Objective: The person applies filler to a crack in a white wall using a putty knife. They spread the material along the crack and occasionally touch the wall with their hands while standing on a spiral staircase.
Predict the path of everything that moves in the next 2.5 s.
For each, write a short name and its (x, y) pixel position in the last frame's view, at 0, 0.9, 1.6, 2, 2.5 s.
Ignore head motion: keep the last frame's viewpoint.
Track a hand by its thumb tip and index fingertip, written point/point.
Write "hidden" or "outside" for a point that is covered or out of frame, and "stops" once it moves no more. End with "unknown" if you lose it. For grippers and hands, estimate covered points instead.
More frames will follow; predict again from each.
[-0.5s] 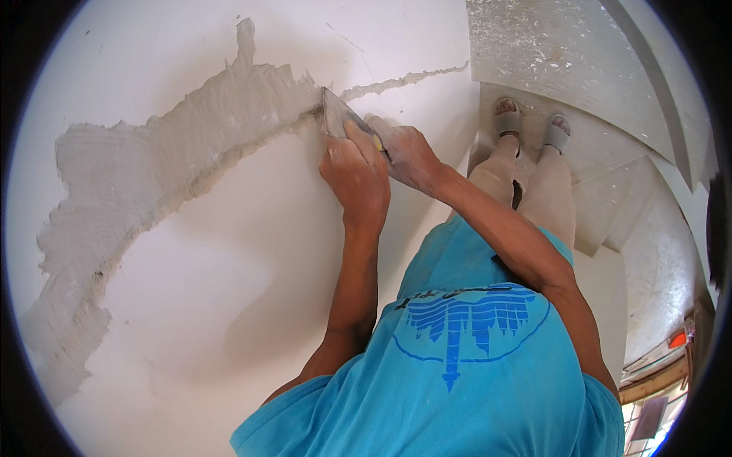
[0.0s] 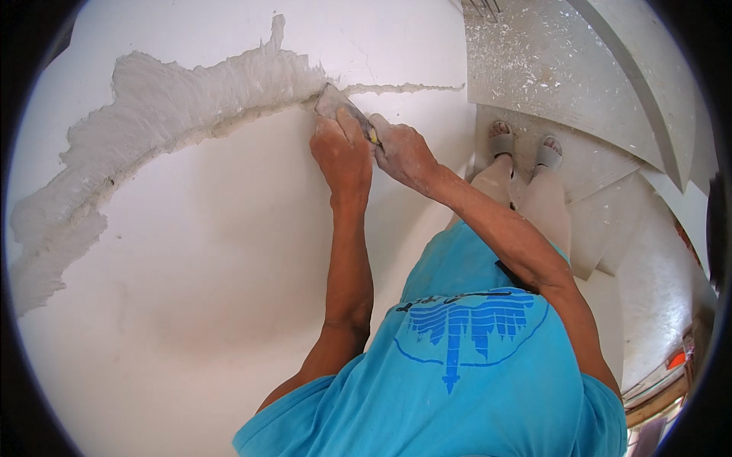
left hand: (345, 109)/(347, 134) (340, 105)/(344, 126) (353, 123)/(354, 135) (355, 122)/(353, 141) (358, 105)/(356, 128)
right hand: (373, 140)/(378, 130) (369, 140)/(380, 130) (374, 152)/(382, 144) (374, 154)/(377, 142) (376, 146)/(377, 131)

